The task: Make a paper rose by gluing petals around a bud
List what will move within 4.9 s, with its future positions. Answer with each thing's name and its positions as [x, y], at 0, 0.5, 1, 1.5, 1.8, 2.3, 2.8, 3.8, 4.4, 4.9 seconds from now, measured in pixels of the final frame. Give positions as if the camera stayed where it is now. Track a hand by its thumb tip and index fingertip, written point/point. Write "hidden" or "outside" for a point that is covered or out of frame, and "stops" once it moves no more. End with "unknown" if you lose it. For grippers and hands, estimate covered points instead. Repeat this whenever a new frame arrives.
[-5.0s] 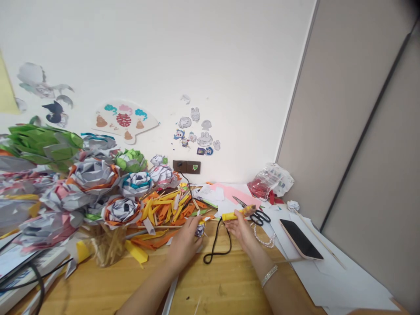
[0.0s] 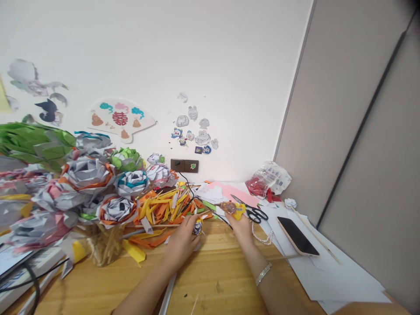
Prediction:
yellow hot glue gun: hidden [233, 209] [231, 210] [234, 211] [233, 212] [231, 214] [229, 213] [225, 213] [213, 220] [208, 221]
small white and yellow paper rose bud: [198, 227] [197, 228] [196, 227] [196, 228] [196, 227] [196, 228] [196, 227] [195, 221] stops
left hand: [196, 234]/[202, 217] [196, 234]/[201, 218] [195, 233]/[200, 217] [195, 233]/[200, 217] [195, 233]/[199, 217] [195, 232]/[199, 217] [195, 232]/[200, 217] [201, 225]/[197, 216] [206, 223]/[203, 235] [205, 224]/[204, 233]

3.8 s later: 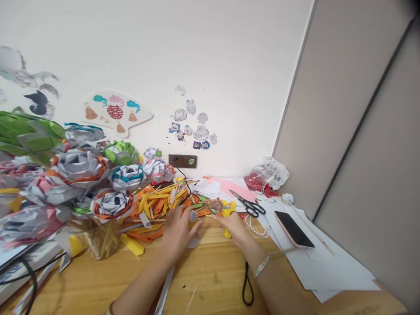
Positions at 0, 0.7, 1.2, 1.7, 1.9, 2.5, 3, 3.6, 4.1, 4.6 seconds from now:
yellow hot glue gun: [223, 207] [211, 215] [206, 215] [215, 212] [214, 213] [213, 213] [212, 213] [213, 214] stops
left hand: [199, 220]/[195, 210] [204, 218]/[201, 229] [203, 219]/[202, 227] [212, 218]/[211, 226] [211, 216]/[209, 224] [209, 218]/[203, 225] [204, 212]/[205, 222] [209, 218]/[208, 226] [205, 217]/[205, 224] [200, 223]/[211, 216]
right hand: [213, 216]/[216, 210] [208, 219]/[210, 213] [206, 223]/[205, 218] unknown

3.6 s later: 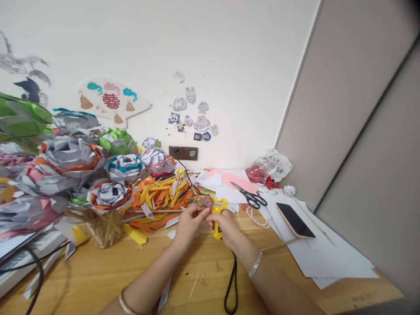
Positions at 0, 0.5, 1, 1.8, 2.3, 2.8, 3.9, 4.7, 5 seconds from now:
yellow hot glue gun: [214, 205] [214, 205] [215, 208] [214, 208] [215, 208] [214, 208] [214, 201] [210, 198] [207, 197]
black scissors: [250, 197] [250, 197] [250, 197] [250, 197] [250, 197] [250, 197] [250, 197] [248, 195] [266, 177]
left hand: [211, 209]/[210, 216] [207, 208]/[206, 215] [202, 214]/[212, 207] [202, 216]/[212, 208] [203, 215]/[209, 207] [204, 213]/[214, 205] [213, 205]/[229, 213] [212, 204]/[216, 215] [208, 202]/[215, 211]
right hand: [206, 217]/[212, 220] [206, 218]/[212, 221] [207, 221]/[209, 221] [207, 223]/[208, 221] [206, 221]/[208, 220] [204, 221]/[208, 218] [216, 198]/[205, 208] [252, 198]/[254, 195] [273, 186]/[271, 175]

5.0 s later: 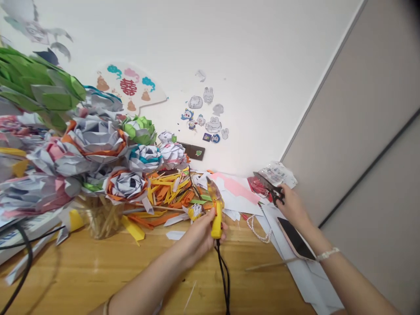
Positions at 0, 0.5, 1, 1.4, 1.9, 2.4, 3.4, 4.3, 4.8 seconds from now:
black scissors: [272, 190] [246, 211] [252, 213] [250, 214] [251, 219] [255, 231] [253, 226] [245, 230] [248, 235]
left hand: [216, 207]/[222, 217] [215, 206]/[225, 220] [214, 206]/[224, 221] [214, 207]/[224, 221] [220, 209]/[223, 226] [230, 224]/[219, 228] [228, 222]/[218, 225] [227, 223]/[217, 228] [227, 224]/[212, 228]
right hand: [279, 201]/[277, 189] [266, 222]/[262, 204] [273, 218]/[266, 208] [270, 223]/[264, 212] [272, 233]/[259, 221] [253, 245]/[257, 245] [267, 247]/[264, 224] [260, 247]/[250, 236] [256, 257]/[260, 274]

